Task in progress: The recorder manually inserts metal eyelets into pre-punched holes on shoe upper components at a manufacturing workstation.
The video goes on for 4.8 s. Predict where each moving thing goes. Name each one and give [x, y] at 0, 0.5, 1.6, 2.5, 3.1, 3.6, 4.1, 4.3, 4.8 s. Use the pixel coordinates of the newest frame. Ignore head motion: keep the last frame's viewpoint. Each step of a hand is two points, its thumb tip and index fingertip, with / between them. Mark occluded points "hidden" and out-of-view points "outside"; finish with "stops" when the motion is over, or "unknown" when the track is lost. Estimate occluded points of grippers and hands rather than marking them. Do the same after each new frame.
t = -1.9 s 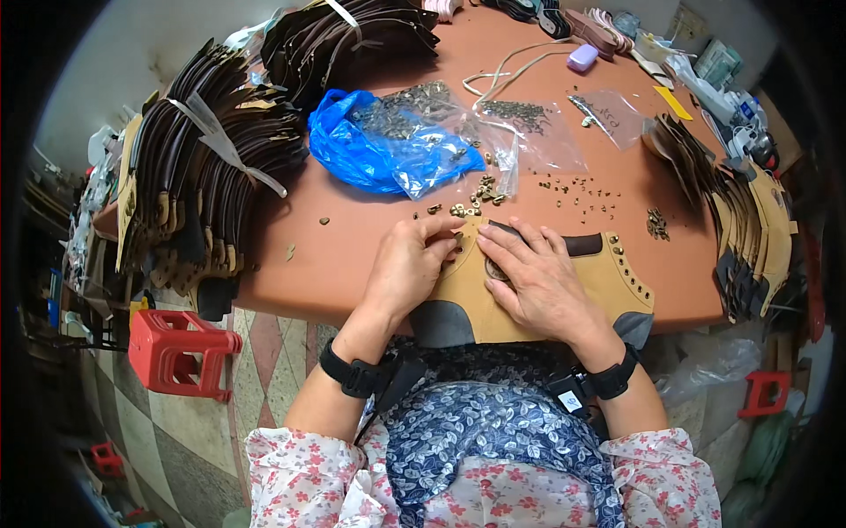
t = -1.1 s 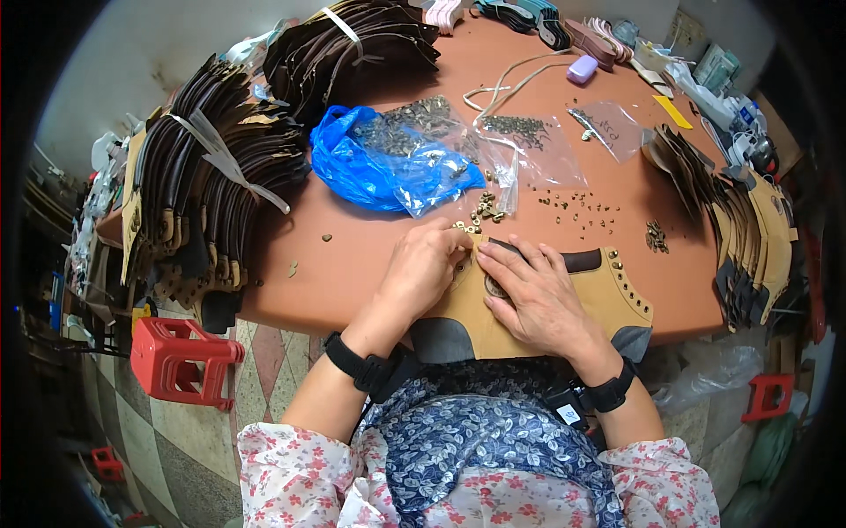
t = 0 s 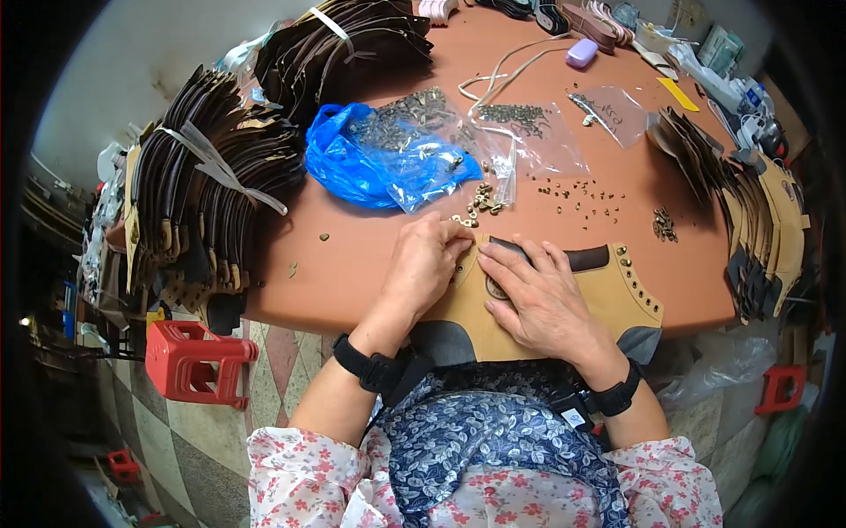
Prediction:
left hand: [462, 241]/[464, 234] [465, 242]/[467, 236] [430, 268]/[430, 247] [475, 287]/[469, 242] [478, 289]/[470, 243] [485, 291]/[473, 245] [491, 288]/[476, 244] stops
right hand: [491, 305]/[488, 259] [493, 304]/[487, 257] [482, 292]/[488, 246] [487, 292]/[488, 247] [574, 190]/[572, 184] [563, 185]/[567, 186] [567, 180]/[570, 178] [565, 180]/[569, 175] [491, 233]/[496, 230]

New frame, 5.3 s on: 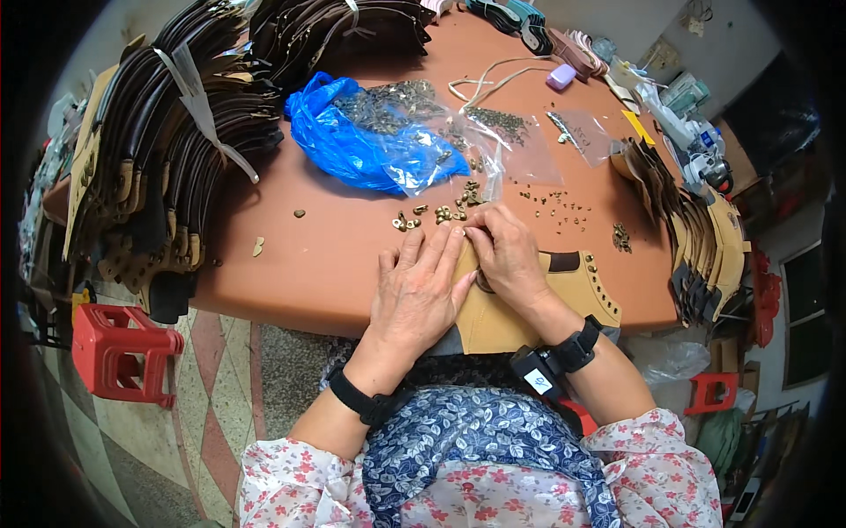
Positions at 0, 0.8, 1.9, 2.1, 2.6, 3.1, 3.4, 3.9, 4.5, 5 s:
left hand: [467, 280]/[455, 230] [453, 272]/[451, 234] [443, 256]/[447, 236] [437, 239]/[438, 232] [443, 228]/[442, 224] [445, 231]/[446, 230] [445, 238]/[450, 228] [446, 263]/[453, 232] stops
right hand: [469, 228]/[473, 223] [466, 233]/[470, 231] [470, 229]/[474, 227] [468, 229]/[473, 226] [467, 228]/[472, 226] [465, 231]/[468, 227] [463, 233]/[467, 229] [465, 233]/[470, 230] [465, 234]/[468, 229] [469, 245]/[465, 240]

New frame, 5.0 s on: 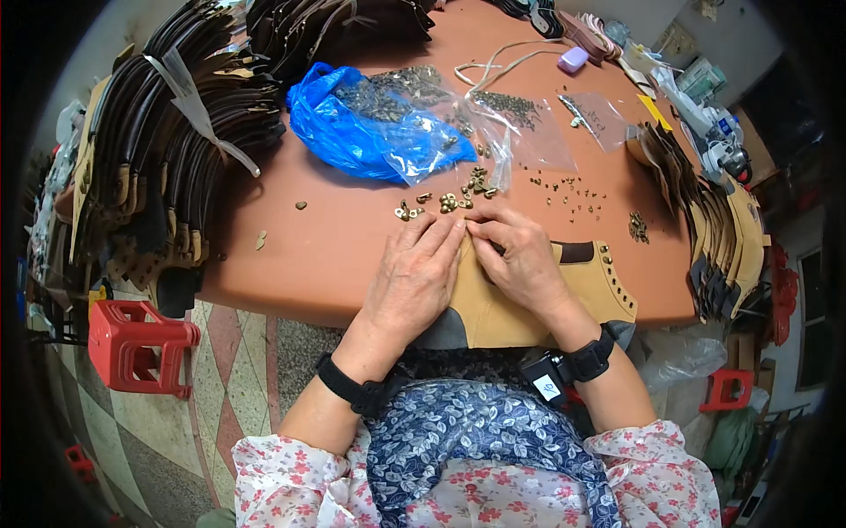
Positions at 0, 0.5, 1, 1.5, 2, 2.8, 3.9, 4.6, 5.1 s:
brass hook eyelet: [414, 213] [414, 213] [414, 213] [414, 213] [415, 211] [438, 226] [460, 231] stops
left hand: [453, 253]/[462, 221] [453, 250]/[461, 218] [452, 252]/[458, 221] [390, 221]/[393, 200] [407, 211]/[403, 205] [421, 219]/[433, 206] [450, 232]/[449, 221] [452, 239]/[452, 231] [458, 259]/[460, 229]
right hand: [477, 234]/[473, 228] [486, 232]/[477, 214] [479, 248]/[472, 226] [485, 238]/[474, 210] [483, 240]/[472, 213] [480, 239]/[470, 213] [480, 239]/[470, 214] [478, 249]/[468, 233] [485, 243]/[470, 230]

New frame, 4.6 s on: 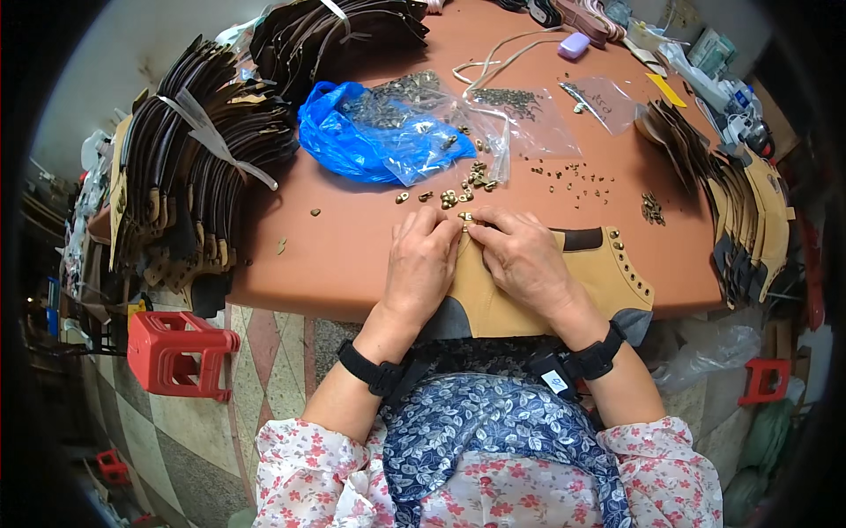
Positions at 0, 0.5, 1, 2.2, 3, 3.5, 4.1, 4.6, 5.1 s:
small metal rivet: hidden hidden hidden [495, 218] [472, 226] stops
left hand: [457, 235]/[457, 227] [464, 254]/[463, 225] [467, 258]/[459, 225] stops
right hand: [482, 243]/[472, 228] [488, 236]/[473, 225] [565, 182]/[563, 177] [503, 217]/[504, 213] [479, 226]/[479, 219] stops

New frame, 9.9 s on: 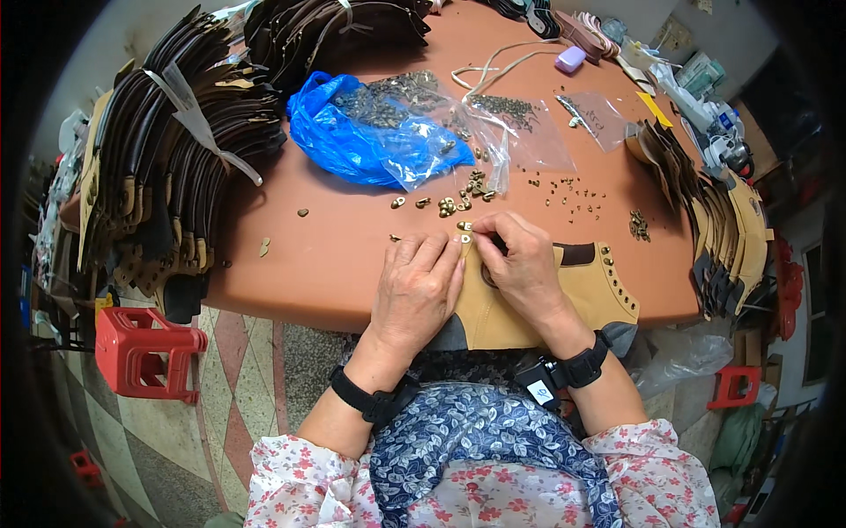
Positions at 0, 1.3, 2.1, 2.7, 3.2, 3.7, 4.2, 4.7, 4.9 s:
small metal rivet: [472, 231] [467, 235] [464, 243] [471, 235] [468, 236] [467, 243] [458, 254] [474, 233] [472, 232]
right hand: [479, 235]/[483, 231] [478, 231]/[477, 226] [466, 246]/[474, 242] [476, 237]/[482, 236] [478, 238]/[478, 232] [477, 250]/[477, 243] [465, 259]/[467, 249] [478, 239]/[483, 236] [479, 235]/[481, 231]

